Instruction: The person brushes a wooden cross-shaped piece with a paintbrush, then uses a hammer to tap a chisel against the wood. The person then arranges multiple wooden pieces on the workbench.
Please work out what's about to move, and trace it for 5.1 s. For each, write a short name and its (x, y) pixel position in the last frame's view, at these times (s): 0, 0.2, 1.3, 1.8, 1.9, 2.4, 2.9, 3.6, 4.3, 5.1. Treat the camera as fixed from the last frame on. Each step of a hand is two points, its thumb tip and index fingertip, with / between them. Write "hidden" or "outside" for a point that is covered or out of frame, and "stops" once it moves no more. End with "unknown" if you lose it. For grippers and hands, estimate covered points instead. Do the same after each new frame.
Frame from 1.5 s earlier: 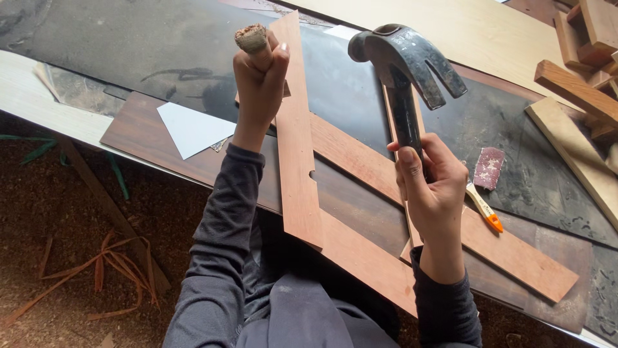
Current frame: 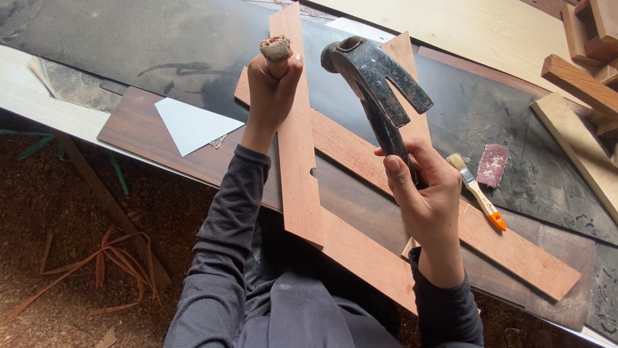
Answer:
claw hammer with black handle: (384, 121) (384, 122) (343, 103) (351, 104) (349, 99) (410, 135) (398, 125) (394, 125) (367, 118) (358, 132)
wood-handled chisel: (278, 70) (279, 70) (281, 69) (282, 70) (283, 64) (245, 66) (263, 70) (269, 71) (279, 71) (281, 68)
left hand: (300, 56)/(290, 81) (300, 56)/(290, 81) (304, 58)/(296, 80) (307, 59)/(285, 84) (307, 57)/(291, 80) (265, 48)/(266, 67) (283, 56)/(277, 80) (290, 57)/(283, 82) (304, 58)/(295, 81) (309, 66)/(288, 94)
right hand: (387, 157)/(382, 151) (387, 158)/(382, 152) (349, 146)/(344, 141) (350, 148)/(352, 137) (355, 135)/(356, 133) (407, 189)/(398, 156) (396, 173)/(389, 149) (393, 171)/(385, 150) (374, 168)/(381, 143) (356, 171)/(352, 157)

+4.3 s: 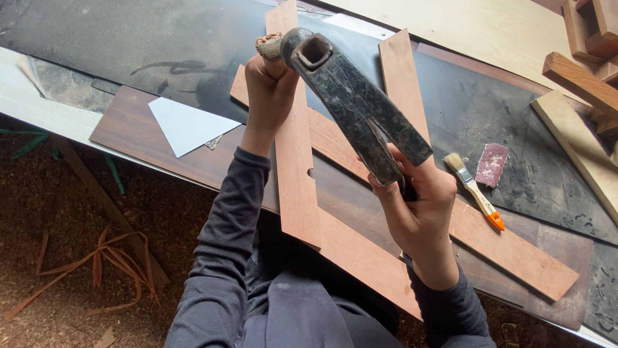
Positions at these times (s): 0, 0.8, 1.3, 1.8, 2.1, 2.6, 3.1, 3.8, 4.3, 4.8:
claw hammer with black handle: (367, 121) (357, 137) (355, 113) (386, 121) (391, 125) (441, 161) (501, 189) (589, 225) (600, 224) (610, 237)
wood-handled chisel: (276, 70) (278, 67) (278, 66) (229, 69) (234, 78) (392, 151) (478, 184) (538, 210) (546, 205) (557, 205)
left hand: (302, 57)/(293, 80) (307, 65)/(285, 94) (306, 57)/(287, 81) (248, 51)/(250, 67) (258, 59)/(255, 75) (410, 153)/(403, 149) (476, 202)/(491, 197) (534, 238)/(553, 241) (532, 239)/(569, 220) (471, 220)/(491, 200)
right hand: (373, 172)/(381, 146) (355, 177)/(351, 162) (359, 153)/(357, 146) (391, 166)/(383, 147) (396, 172)/(389, 159) (443, 196)/(434, 191) (505, 214)/(503, 209) (580, 221)/(598, 223) (591, 225)/(610, 223) (502, 196)/(510, 185)

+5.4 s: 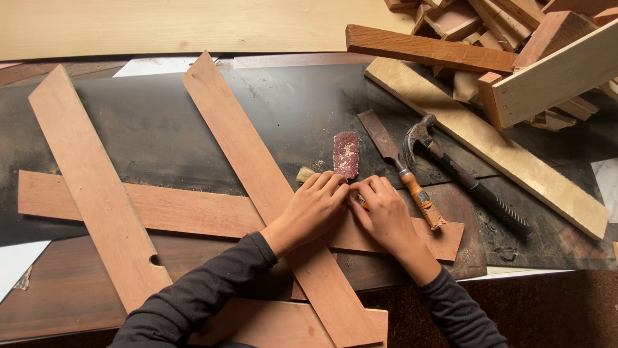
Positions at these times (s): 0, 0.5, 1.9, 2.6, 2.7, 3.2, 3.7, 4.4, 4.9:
paintbrush with orange-tipped handle: (343, 191) (409, 172) (360, 114) (346, 121) stops
frame of crossed wooden slats: (193, 212) (193, 212) (193, 212) (204, 211) (205, 213) (202, 212) (183, 183) (186, 192) (199, 191)
left hand: (341, 202)/(346, 187) (386, 186)/(409, 163) (335, 186)/(326, 146) (192, 217)/(154, 187) (172, 225)/(117, 197) (177, 236)/(97, 207) (141, 190)/(54, 152) (147, 176)/(97, 126) (170, 152)/(144, 124)
right hand: (353, 202)/(356, 187) (421, 184)/(427, 175) (359, 155)/(366, 141) (289, 219)/(309, 194) (286, 222)/(311, 194) (284, 224)/(313, 194) (253, 219)/(291, 191) (252, 262)/(275, 239) (302, 295)/(318, 285)

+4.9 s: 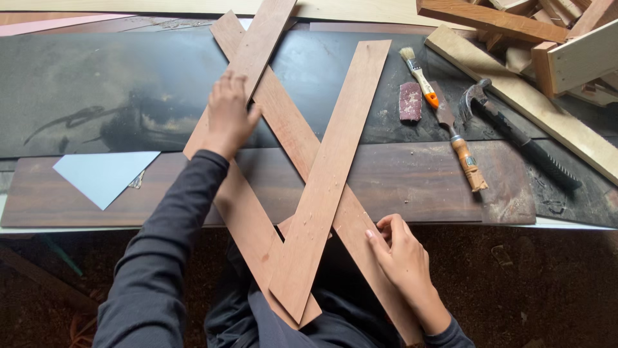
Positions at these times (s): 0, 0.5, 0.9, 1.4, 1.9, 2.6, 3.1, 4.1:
frame of crossed wooden slats: (290, 130) (271, 100) (253, 98) (215, 111) (213, 164) (226, 164) (223, 162) (215, 172)
left hand: (258, 104)/(242, 77) (308, 185)/(269, 164) (274, 178)/(240, 148) (165, 222)/(155, 182) (128, 253)/(136, 195) (175, 208)/(170, 158) (301, 240)/(313, 178) (296, 155)/(302, 127)
right hand: (370, 232)/(382, 228) (344, 231)/(343, 231) (298, 258)/(316, 244) (297, 263)/(303, 249) (296, 255)/(298, 206) (343, 152)/(360, 106) (340, 147)/(352, 107) (314, 148)/(311, 102)

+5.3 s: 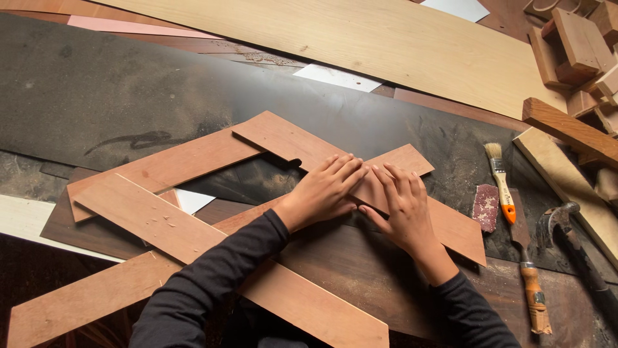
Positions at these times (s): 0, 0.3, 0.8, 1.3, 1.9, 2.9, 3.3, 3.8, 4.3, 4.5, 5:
frame of crossed wooden slats: (256, 217) (256, 217) (261, 207) (285, 201) (293, 208) stops
left hand: (356, 206)/(364, 165) (358, 206)/(357, 146) (359, 201)/(354, 150) (363, 206)/(366, 156) (344, 202)/(347, 162) (382, 224)/(392, 206) (381, 218)/(389, 205) (393, 204)/(412, 171) (373, 170)/(398, 141) (347, 157)/(352, 125) (323, 132)/(324, 103)
right hand: (362, 207)/(377, 167) (375, 213)/(404, 165) (391, 224)/(417, 188) (395, 230)/(426, 200) (431, 282)/(436, 273) (423, 288)/(425, 287) (415, 264)/(443, 238) (416, 210)/(424, 204) (330, 255)/(324, 209) (334, 167)/(340, 123) (318, 121)/(337, 82)

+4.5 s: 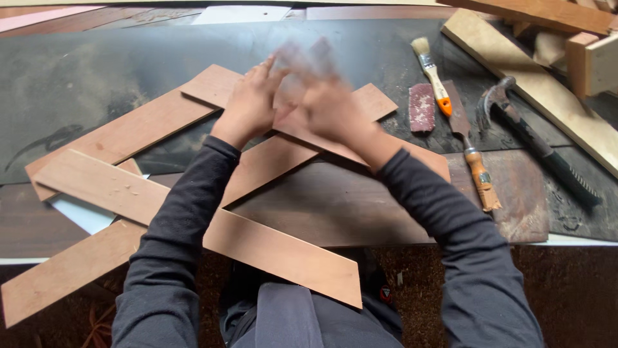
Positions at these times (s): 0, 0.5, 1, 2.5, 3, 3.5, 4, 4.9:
left hand: (292, 107)/(287, 71) (264, 89)/(256, 57) (253, 60)/(246, 23) (272, 151)/(268, 93) (295, 169)/(292, 124) (342, 209)/(358, 156) (312, 166)/(306, 126) (312, 158)/(304, 108)
right hand: (275, 119)/(265, 70) (241, 75)/(246, 25) (241, 115)/(221, 61) (265, 108)/(252, 61) (292, 145)/(274, 120) (301, 182)/(273, 150) (348, 166)/(352, 119) (377, 182)/(400, 145)

